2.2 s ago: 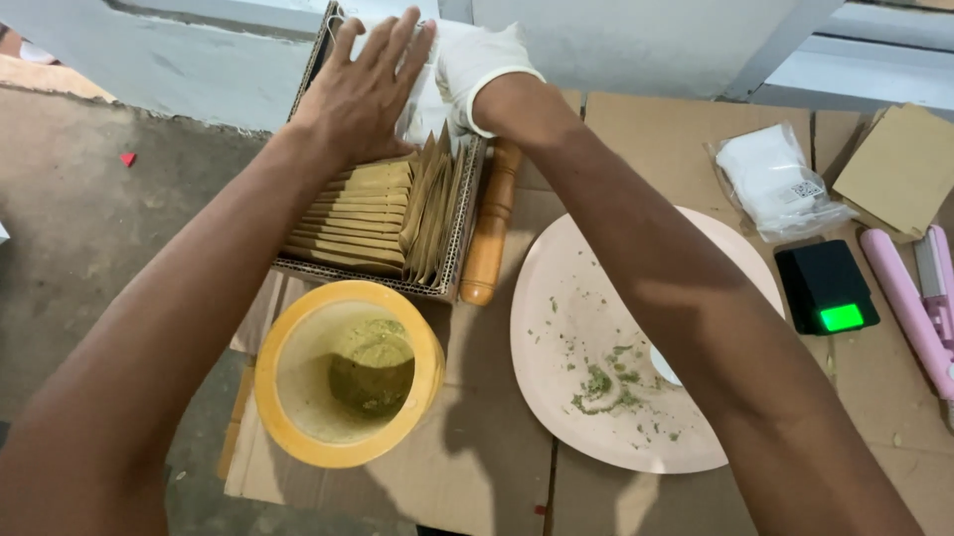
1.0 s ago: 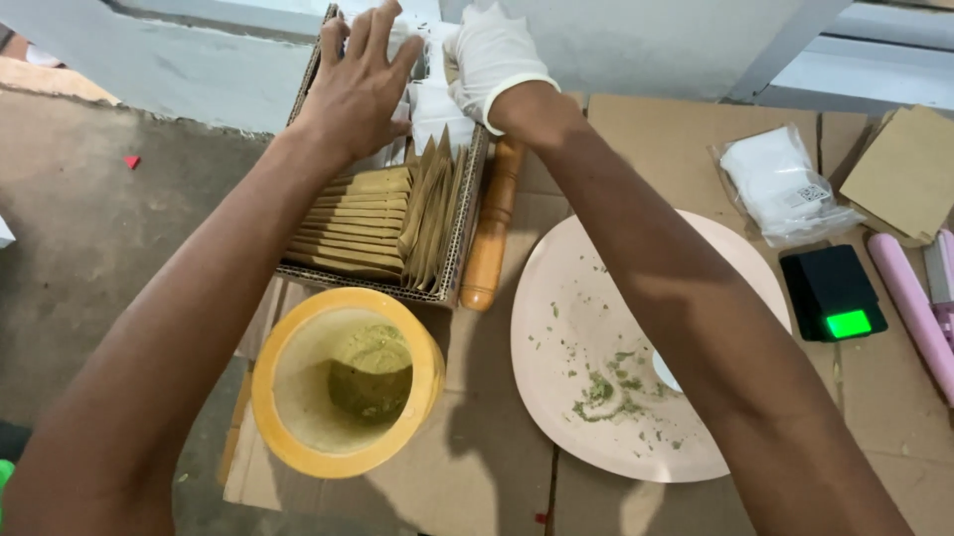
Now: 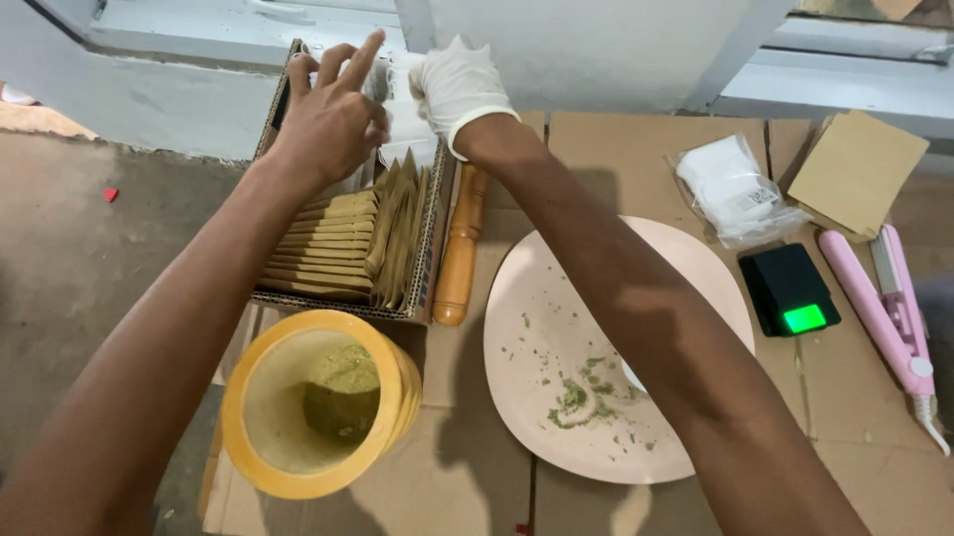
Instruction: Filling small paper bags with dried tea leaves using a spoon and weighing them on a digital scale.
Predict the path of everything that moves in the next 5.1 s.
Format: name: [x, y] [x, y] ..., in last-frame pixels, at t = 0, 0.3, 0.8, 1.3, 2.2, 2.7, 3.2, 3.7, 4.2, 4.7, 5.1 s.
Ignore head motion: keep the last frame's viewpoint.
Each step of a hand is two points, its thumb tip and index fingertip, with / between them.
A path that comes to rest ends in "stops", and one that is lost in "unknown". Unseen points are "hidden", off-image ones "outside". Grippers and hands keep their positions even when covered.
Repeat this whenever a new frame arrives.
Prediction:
pink plate: [619, 348] [619, 348] [619, 348] [619, 348] [640, 267] outside stops
yellow wooden mortar: [319, 402] [319, 402] [319, 402] [319, 402] [319, 402] [340, 410] [363, 406] [585, 408] outside outside outside
left hand: [383, 147]/[382, 138] [369, 112]/[372, 99] [637, 204]/[603, 200] [717, 413]/[719, 359] [610, 349]/[634, 339] [356, 366]/[349, 334] [361, 364]/[358, 338] [614, 364]/[596, 313] outside outside outside
right hand: [438, 108]/[442, 83] [472, 129]/[470, 116] [642, 276]/[646, 254] [742, 362]/[751, 337] [729, 327]/[739, 294] [398, 457]/[403, 357] [371, 484]/[385, 356] [574, 479]/[605, 378] outside outside outside

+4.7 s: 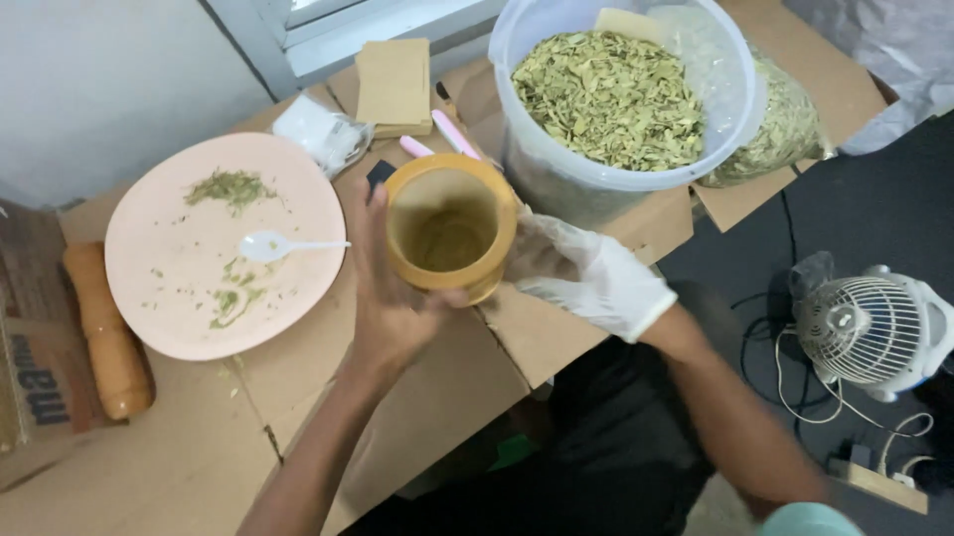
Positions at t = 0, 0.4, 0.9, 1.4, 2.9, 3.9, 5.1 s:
yellow wooden mortar: [449, 228] [450, 242] [454, 248] [456, 239] [466, 237] [460, 237] [458, 239]
left hand: [467, 297]/[380, 189] [498, 296]/[406, 208] [495, 310]/[381, 211] [500, 301]/[385, 198] [487, 284]/[411, 174] [479, 294]/[415, 172] [470, 295]/[410, 178]
right hand: [524, 290]/[508, 223] [604, 135]/[598, 114] [591, 126]/[598, 117] [493, 154]/[492, 155] [532, 119]/[527, 103] [572, 126]/[579, 110] [592, 184]/[570, 143]

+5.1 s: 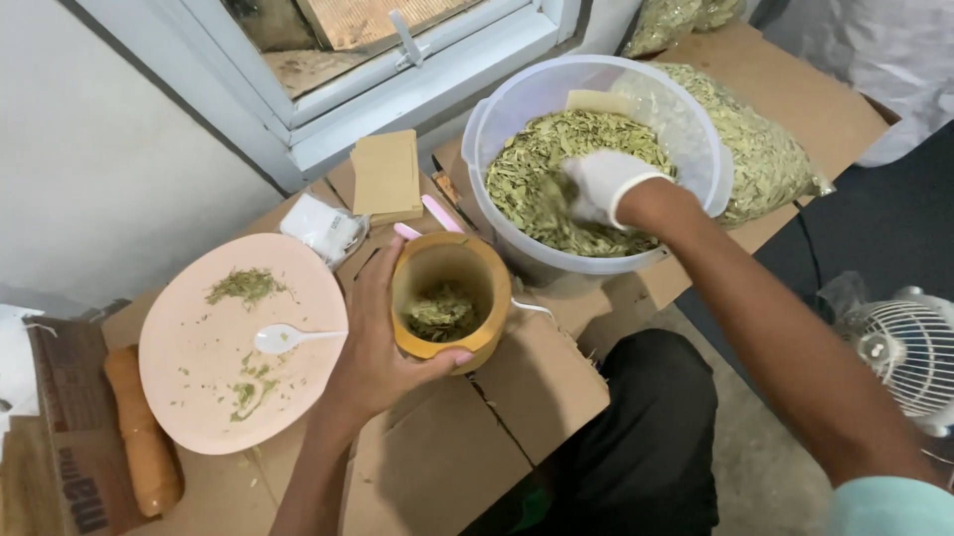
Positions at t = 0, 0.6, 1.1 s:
right hand: [588, 219]/[565, 176] [585, 217]/[558, 181] [536, 225]/[509, 195]

